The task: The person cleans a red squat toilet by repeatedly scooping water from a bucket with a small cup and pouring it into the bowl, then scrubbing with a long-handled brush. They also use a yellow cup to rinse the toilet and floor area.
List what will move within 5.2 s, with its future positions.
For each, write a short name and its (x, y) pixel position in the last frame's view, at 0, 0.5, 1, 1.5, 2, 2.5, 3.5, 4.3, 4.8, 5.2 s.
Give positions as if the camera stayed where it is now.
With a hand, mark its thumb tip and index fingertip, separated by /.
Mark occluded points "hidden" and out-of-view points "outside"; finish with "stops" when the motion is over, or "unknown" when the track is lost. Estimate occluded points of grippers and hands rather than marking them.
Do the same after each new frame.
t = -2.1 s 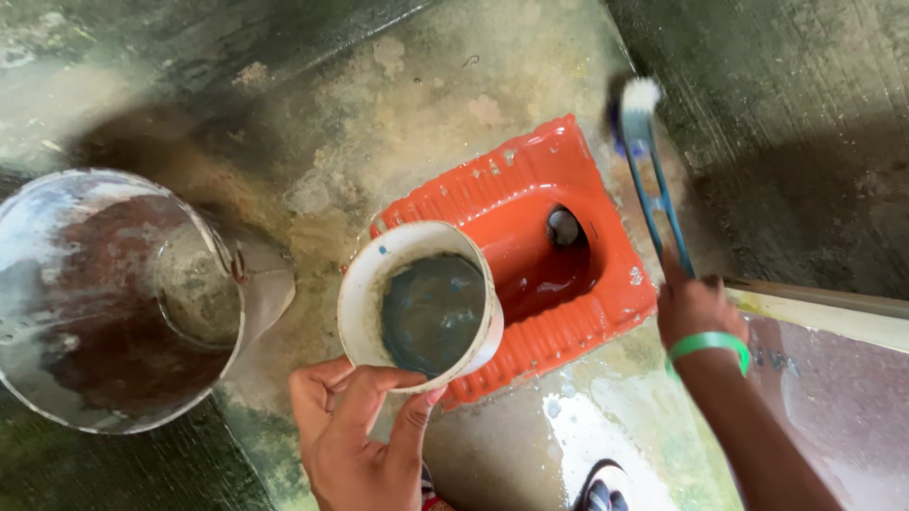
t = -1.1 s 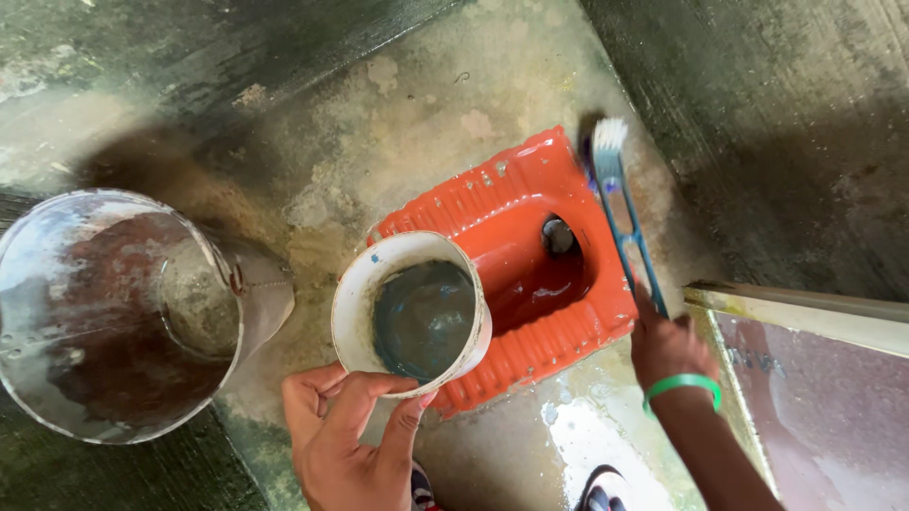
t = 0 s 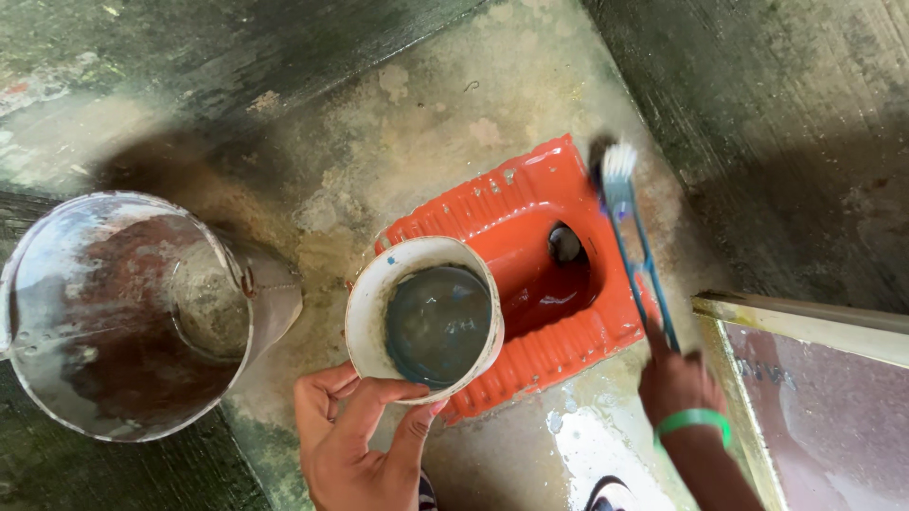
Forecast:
white plastic cup: (425, 319) (438, 340) (527, 315) (503, 275) (513, 275) (499, 285) (505, 342) (471, 332) (446, 414) (447, 394)
long-handled blue toilet brush: (636, 253) (607, 257) (638, 350) (647, 333) (617, 301) (624, 328) (602, 337) (597, 333) (571, 307) (507, 358)
left hand: (438, 404)/(417, 388) (463, 415)/(430, 392) (567, 366)/(566, 343) (541, 321)/(540, 305) (542, 325)/(536, 314) (556, 338)/(547, 328) (570, 391)/(563, 397) (531, 382)/(523, 379) (474, 475)/(449, 482) (475, 455)/(453, 452)
right hand: (654, 360)/(648, 322) (641, 360)/(642, 320) (673, 407)/(654, 383) (686, 402)/(672, 371) (638, 342)/(621, 338) (644, 372)/(630, 363) (662, 432)/(631, 377) (658, 430)/(622, 382) (609, 394)/(603, 353) (537, 420)/(539, 395)

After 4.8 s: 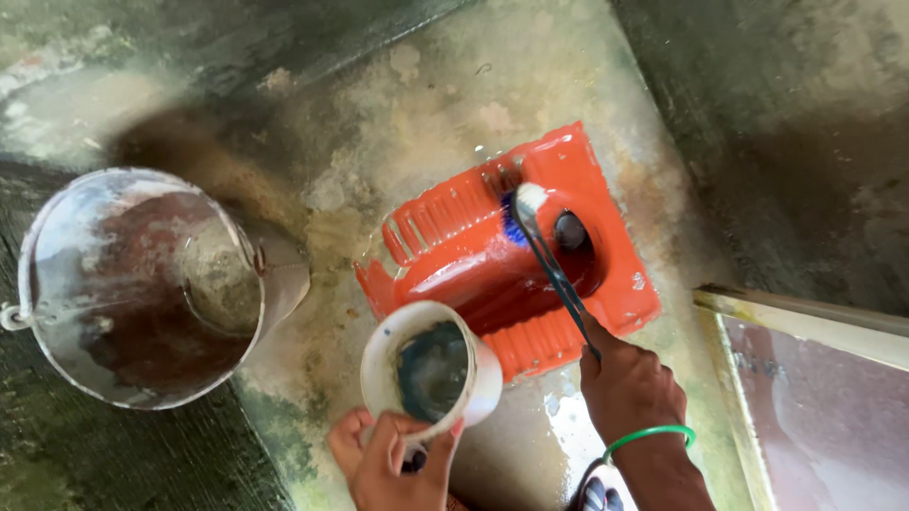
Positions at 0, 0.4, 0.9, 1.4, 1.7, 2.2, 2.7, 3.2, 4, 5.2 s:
white plastic cup: (429, 370) (432, 352) (421, 351) (407, 351) (406, 366) (389, 307) (418, 304) (441, 333) (432, 331) (443, 338)
long-handled blue toilet brush: (557, 273) (497, 323) (561, 206) (510, 258) (487, 291) (502, 236) (495, 269) (518, 285) (532, 238) (581, 208)
left hand: (453, 426)/(428, 431) (456, 409)/(435, 405) (443, 409)/(421, 401) (431, 410)/(411, 403) (426, 403)/(400, 387) (451, 274)/(444, 266) (442, 352)/(416, 349) (461, 397)/(434, 387) (458, 386)/(425, 384) (455, 401)/(436, 396)
right hand: (588, 357)/(586, 318) (524, 382)/(528, 360) (572, 285)/(582, 251) (563, 351)/(540, 306) (548, 376)/(524, 328) (543, 271)/(537, 248) (536, 329)/(525, 301) (560, 371)/(551, 330) (563, 327)/(555, 288) (605, 294)/(606, 256)

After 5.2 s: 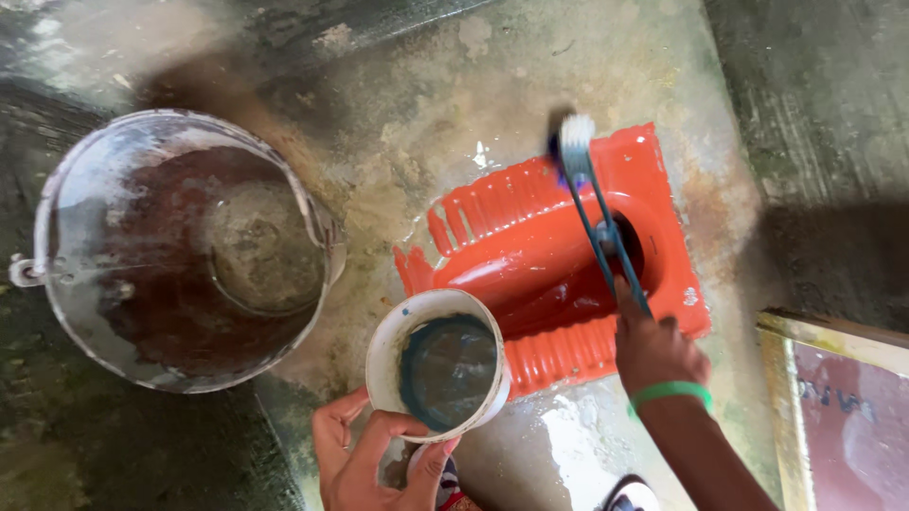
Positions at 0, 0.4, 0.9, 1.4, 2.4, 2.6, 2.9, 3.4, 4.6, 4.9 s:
white plastic cup: (439, 365) (446, 359) (449, 367) (454, 369) (459, 361) (456, 359) (452, 350) (454, 368) (440, 362) (439, 369)
long-handled blue toilet brush: (601, 224) (637, 217) (660, 214) (712, 254) (688, 327) (688, 350) (672, 354) (543, 328) (602, 284) (533, 285)
left hand: (447, 441)/(426, 433) (455, 432)/(433, 425) (452, 437)/(436, 428) (452, 438)/(441, 430) (456, 429)/(445, 421) (455, 426)/(444, 417) (451, 425)/(440, 413) (448, 431)/(439, 422) (441, 432)/(431, 421) (444, 440)/(429, 421)
right hand: (620, 322)/(623, 280) (652, 310)/(655, 271) (666, 313)/(671, 281) (750, 362)/(750, 317) (714, 443)/(722, 401) (680, 453)/(696, 418) (693, 477)/(705, 439) (569, 403)/(568, 372) (630, 394)/(636, 350) (574, 374)/(573, 333)

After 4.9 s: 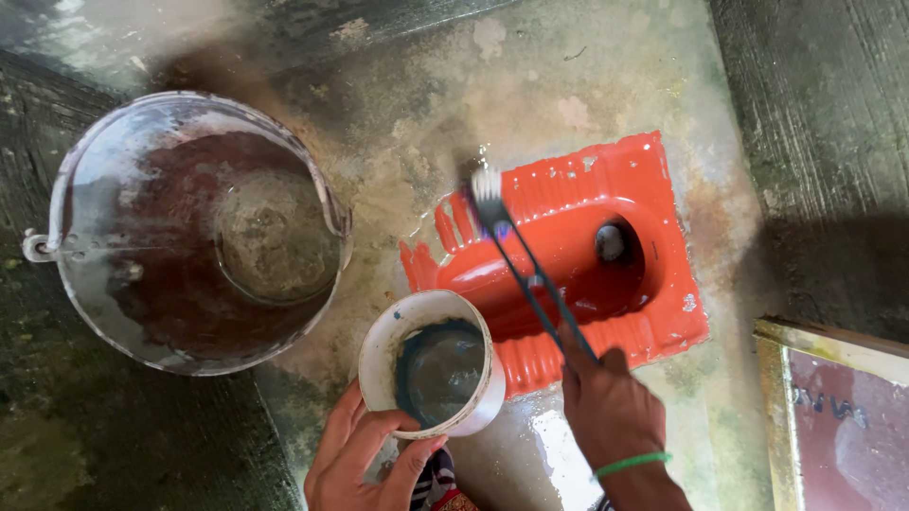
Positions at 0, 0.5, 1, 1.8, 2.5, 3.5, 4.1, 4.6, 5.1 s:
white plastic cup: (430, 365) (412, 372) (390, 353) (387, 303) (274, 282) (277, 297) (490, 337) (462, 400) (471, 389)
long-handled blue toilet brush: (531, 277) (542, 261) (534, 254) (522, 255) (529, 273) (534, 277) (628, 360) (641, 284) (651, 302)
left hand: (433, 441)/(418, 419) (454, 431)/(416, 413) (485, 361)/(483, 347) (454, 326)/(459, 302) (306, 327)/(301, 300) (324, 362)/(266, 360) (587, 415)/(561, 404) (497, 484)/(445, 476) (506, 465)/(454, 451)
right hand: (570, 372)/(570, 329) (573, 349)/(572, 313) (570, 337)/(570, 306) (555, 313)/(562, 306) (572, 313)/(582, 320) (568, 326)/(575, 320) (603, 357)/(593, 367) (681, 361)/(684, 328) (682, 403)/(688, 369)

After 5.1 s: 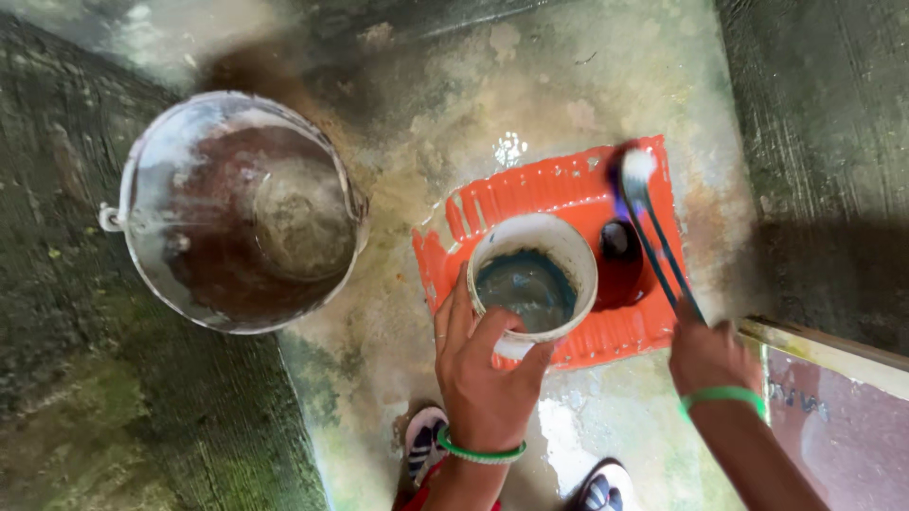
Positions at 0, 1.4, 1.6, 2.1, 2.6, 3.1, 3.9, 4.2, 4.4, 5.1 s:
white plastic cup: (531, 281) (499, 302) (482, 295) (491, 308) (466, 333) (445, 316) (522, 342) (532, 370) (543, 380) (523, 363)
long-handled blue toilet brush: (656, 244) (688, 268) (662, 258) (619, 293) (605, 303) (607, 292) (634, 314) (631, 315) (642, 322) (616, 263)
left hand: (558, 337)/(521, 324) (516, 360)/(497, 349) (509, 354)/(489, 345) (520, 364)/(484, 360) (533, 329)/(512, 305) (540, 305)/(509, 284) (579, 395)/(529, 366) (591, 411)/(545, 395) (600, 416)/(554, 413) (583, 414)/(544, 412)
right hand: (680, 325)/(685, 300) (690, 357)/(700, 328) (680, 369)/(688, 331) (643, 375)/(650, 345) (642, 361)/(631, 363) (651, 363)/(645, 352) (729, 402)/(701, 346) (704, 368)/(676, 325) (695, 354)/(670, 307) (682, 307)/(679, 294)

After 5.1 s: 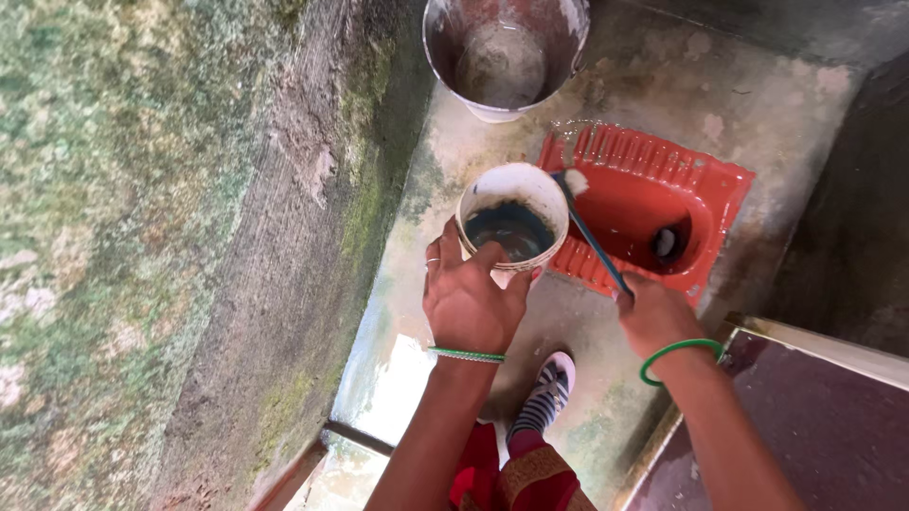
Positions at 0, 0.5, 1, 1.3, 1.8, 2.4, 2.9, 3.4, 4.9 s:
white plastic cup: (511, 220) (506, 213) (504, 219) (505, 220) (506, 224) (512, 226) (510, 228) (506, 230) outside
long-handled blue toilet brush: (594, 241) (566, 288) (583, 280) (602, 235) (595, 301) (629, 256) (589, 283) (607, 302) (499, 424)
left hand: (528, 277)/(505, 259) (525, 267)/(498, 253) (520, 269)/(494, 254) (522, 273)/(496, 255) (522, 276)/(496, 255) (522, 282)/(497, 263) (513, 280)/(494, 263) (504, 281)/(490, 264) outside
right hand: (620, 291)/(623, 288) (577, 323)/(578, 304) (593, 320)/(597, 326) (615, 279)/(621, 272) (604, 349)/(606, 344) (634, 304)/(640, 297) (600, 351)/(606, 328) (610, 361)/(620, 345) (525, 479)/(533, 452)

